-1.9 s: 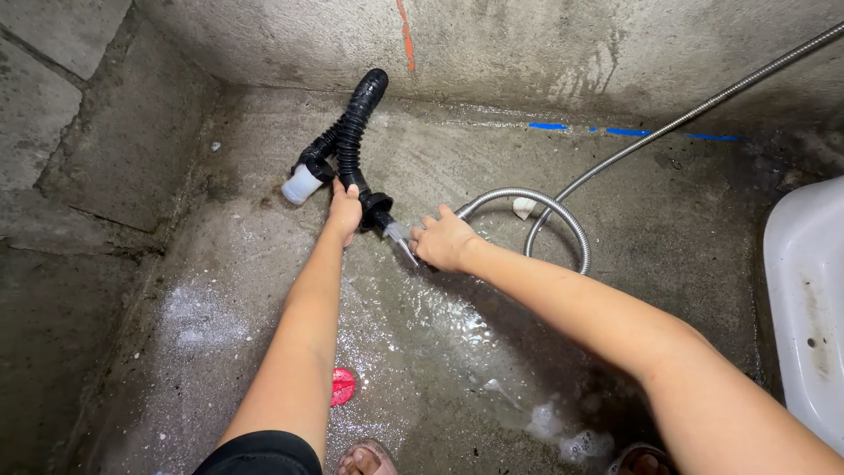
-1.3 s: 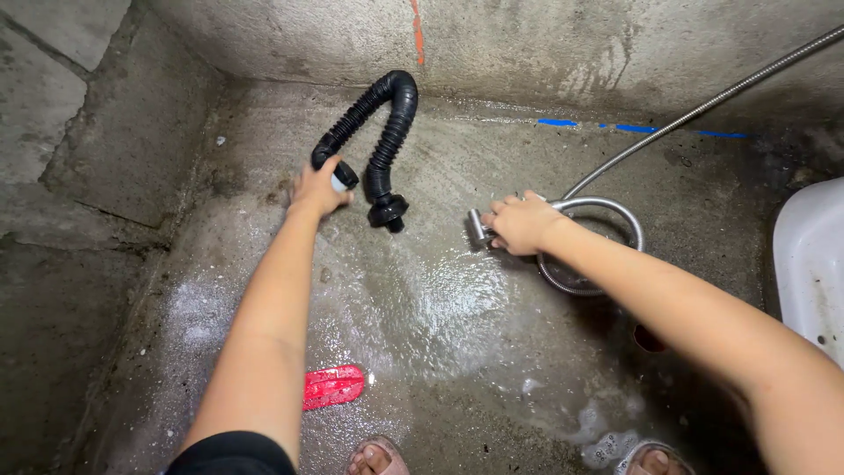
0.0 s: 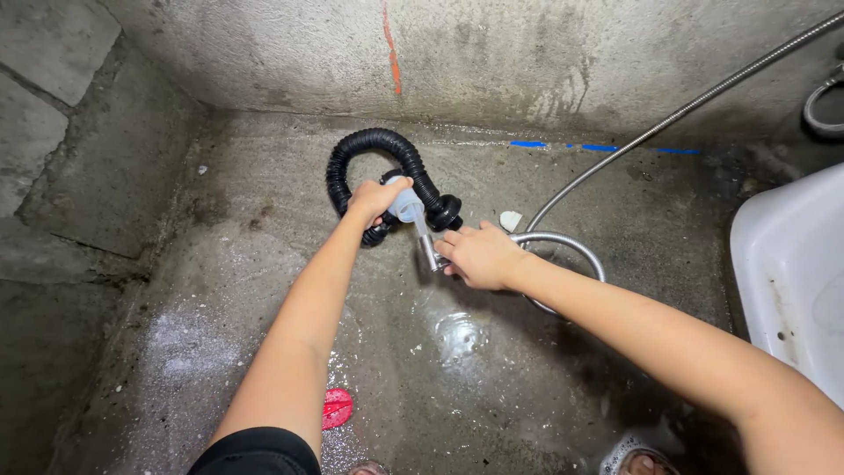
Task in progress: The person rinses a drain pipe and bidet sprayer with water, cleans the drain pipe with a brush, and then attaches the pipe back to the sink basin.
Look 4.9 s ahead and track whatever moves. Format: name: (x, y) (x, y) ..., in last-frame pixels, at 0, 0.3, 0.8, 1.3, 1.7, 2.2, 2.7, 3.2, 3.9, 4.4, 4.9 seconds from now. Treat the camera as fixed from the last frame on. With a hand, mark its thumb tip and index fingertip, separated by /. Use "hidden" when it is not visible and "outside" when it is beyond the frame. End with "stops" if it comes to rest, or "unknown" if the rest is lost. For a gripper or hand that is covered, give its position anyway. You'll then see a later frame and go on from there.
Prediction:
black corrugated drain pipe with white trap: (353, 142) (355, 140) (353, 139) (348, 140) (348, 140) (343, 134) (340, 134) (340, 135) (341, 137) (347, 134) (349, 126)
chrome bidet sprayer with hose: (434, 256) (423, 254) (419, 231) (416, 221) (409, 209) (409, 202) (410, 198) (411, 195) (411, 197) (408, 203) (404, 212)
left hand: (411, 182)/(391, 202) (405, 179)/(393, 201) (403, 188)/(393, 211) (397, 182)/(393, 208) (391, 173)/(391, 200) (388, 166)/(390, 193) (386, 162)/(391, 187) (385, 160)/(390, 186) (384, 159)/(389, 186) (388, 162)/(388, 185) (391, 162)/(391, 186)
right hand: (451, 274)/(441, 250) (435, 271)/(428, 250) (426, 239)/(419, 229) (418, 223)/(411, 225) (413, 215)/(410, 222) (412, 206)/(409, 212) (414, 203)/(410, 208) (416, 200)/(411, 204) (417, 202)/(411, 206) (412, 209)/(407, 209) (408, 217)/(405, 212)

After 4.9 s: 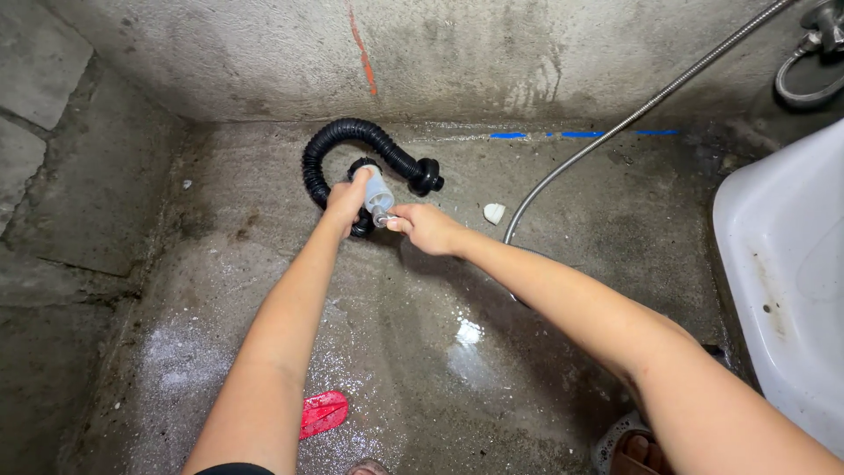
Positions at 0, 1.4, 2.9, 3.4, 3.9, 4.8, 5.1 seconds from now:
black corrugated drain pipe with white trap: (324, 137) (294, 129) stops
chrome bidet sprayer with hose: (385, 219) (471, 174) outside outside outside outside outside
small black rubber gasket: hidden hidden outside outside outside outside (308, 139)
left hand: (369, 170)/(372, 194) (441, 144)/(445, 143) outside outside outside outside outside
right hand: (389, 224)/(386, 219) (478, 176)/(471, 180) outside outside outside outside outside

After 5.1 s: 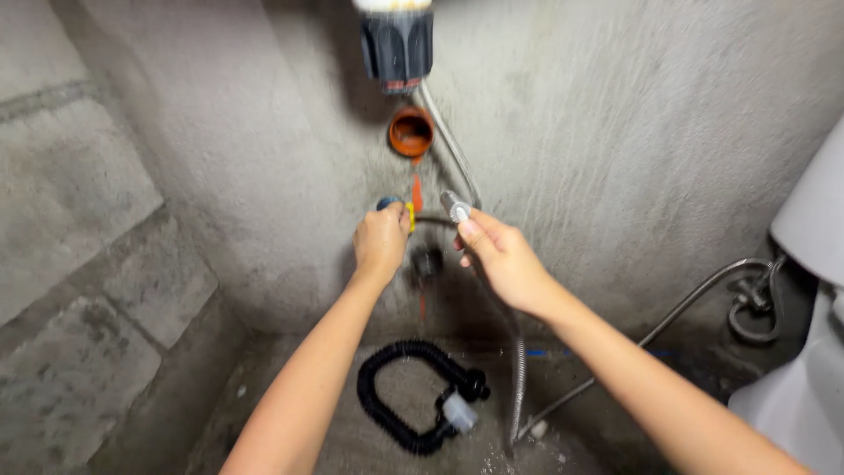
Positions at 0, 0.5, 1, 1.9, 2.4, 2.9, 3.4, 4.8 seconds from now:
chrome bidet sprayer with hose: (460, 215) (467, 341) (433, 222) (441, 191) (438, 189) (417, 193) (408, 189) (401, 172)
left hand: (405, 206)/(400, 207) (433, 339)/(436, 331) (390, 202)/(390, 195) (385, 211)/(387, 202) (383, 212)/(383, 205) (392, 227)/(391, 220) (384, 225)/(382, 217) (371, 218)/(371, 214)
right hand: (465, 223)/(449, 219) (472, 342)/(468, 362) (436, 239)/(417, 220) (440, 203)/(424, 201) (439, 198)/(420, 191) (415, 201)/(406, 177) (405, 200)/(403, 178) (401, 182)/(401, 174)

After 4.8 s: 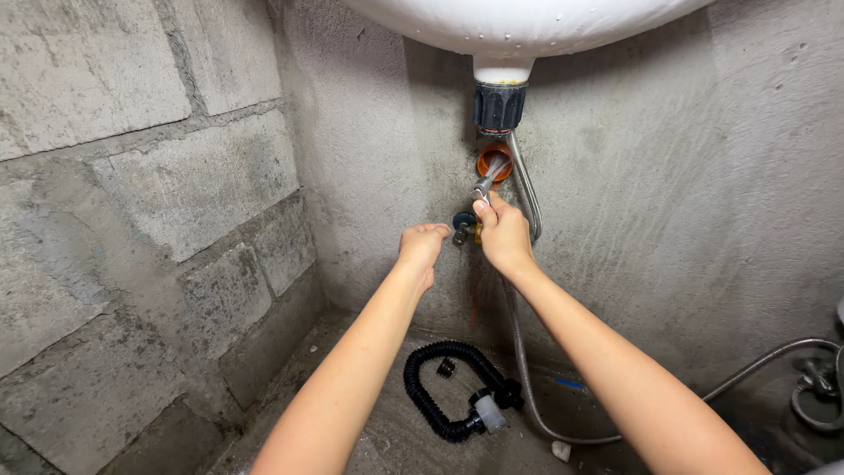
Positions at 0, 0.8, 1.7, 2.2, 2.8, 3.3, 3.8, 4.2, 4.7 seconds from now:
chrome bidet sprayer with hose: (481, 195) (485, 170) (488, 174) (502, 198) (507, 299) (541, 375) (530, 378) (516, 380) (498, 379)
left hand: (448, 228)/(448, 227) (450, 225)/(449, 223) (459, 201)/(457, 200) (449, 219)/(449, 217) (482, 302)/(481, 298) (486, 383)/(485, 374) (424, 404)/(425, 394) stops
right hand: (480, 201)/(480, 198) (479, 175)/(472, 186) (485, 178)/(475, 187) (501, 204)/(494, 202) (511, 293)/(505, 316) (548, 376)/(541, 397) (534, 376)/(527, 399) (520, 382)/(515, 401) (503, 383)/(491, 387)

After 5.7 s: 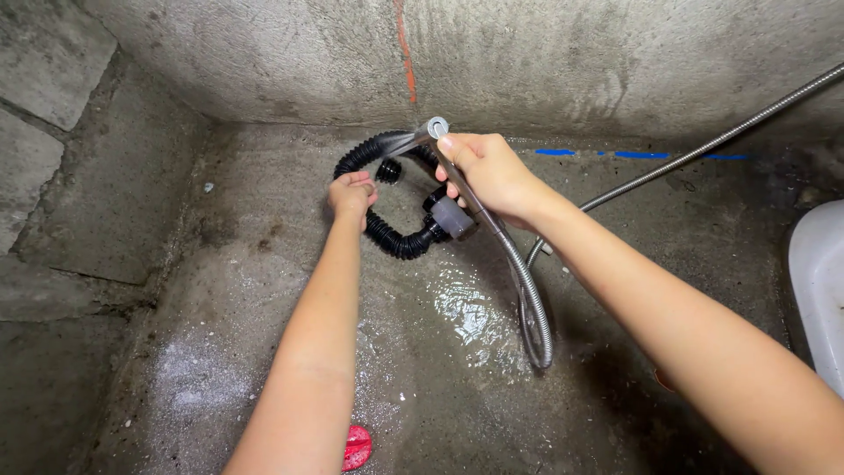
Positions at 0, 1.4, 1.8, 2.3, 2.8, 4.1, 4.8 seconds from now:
chrome bidet sprayer with hose: (439, 137) (461, 145) (463, 149) (469, 148) (461, 149) (458, 151) (452, 151)
small black rubber gasket: (388, 170) (388, 170) (386, 165) (404, 186) (383, 170) (386, 185) (392, 188)
left hand: (371, 186)/(368, 175) (382, 168)/(376, 165) (386, 170)/(384, 174) (391, 172)/(389, 185) (389, 183)/(393, 182) (390, 209)/(385, 190) (395, 212)/(391, 191)
right hand: (444, 139)/(439, 170) (469, 151)/(458, 179) (473, 151)/(462, 179) (474, 150)/(466, 180) (469, 151)/(458, 177) (467, 155)/(455, 181) (461, 153)/(447, 175)

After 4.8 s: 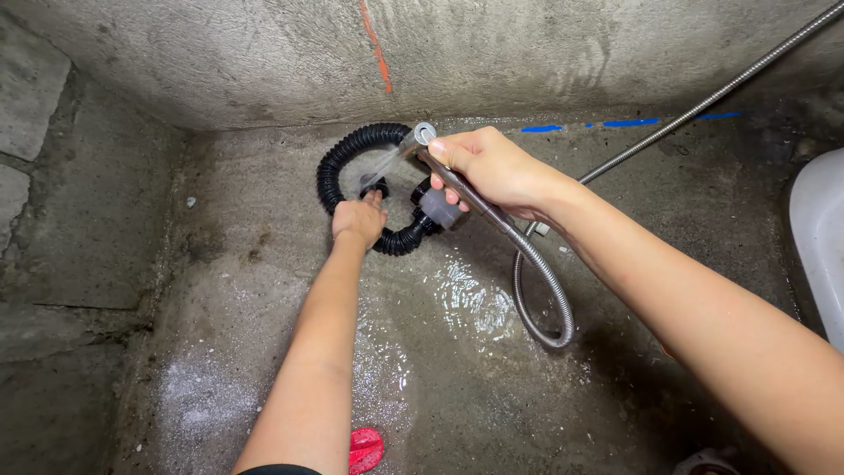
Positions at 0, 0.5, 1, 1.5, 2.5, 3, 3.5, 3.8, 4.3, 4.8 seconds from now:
black corrugated drain pipe with white trap: (330, 162) (330, 162) (330, 162) (330, 162) (337, 165) (338, 166) (357, 164) stops
chrome bidet sprayer with hose: (426, 144) (428, 143) (427, 143) (482, 138) (516, 223) (515, 226) (624, 199) (640, 210) (595, 215) (578, 220)
small white plastic cap: (541, 228) (541, 228) (541, 228) (541, 228) (541, 228) (541, 228) (541, 228) (543, 228) (508, 211) (502, 212)
left hand: (382, 211)/(376, 189) (386, 211)/(378, 189) (392, 210)/(387, 186) (405, 205)/(402, 189) (404, 178)/(401, 172) (405, 183)/(401, 175) (538, 229)/(534, 207) (535, 241)/(545, 211) (502, 222)/(508, 196) (503, 227)/(506, 201)
right hand: (434, 145)/(424, 169) (434, 144)/(426, 167) (433, 144)/(429, 172) (490, 138)/(480, 168) (524, 232)/(505, 232) (523, 229)/(517, 249) (632, 198)/(615, 222) (651, 213)/(627, 230) (607, 218)/(585, 238) (587, 225)/(563, 231)

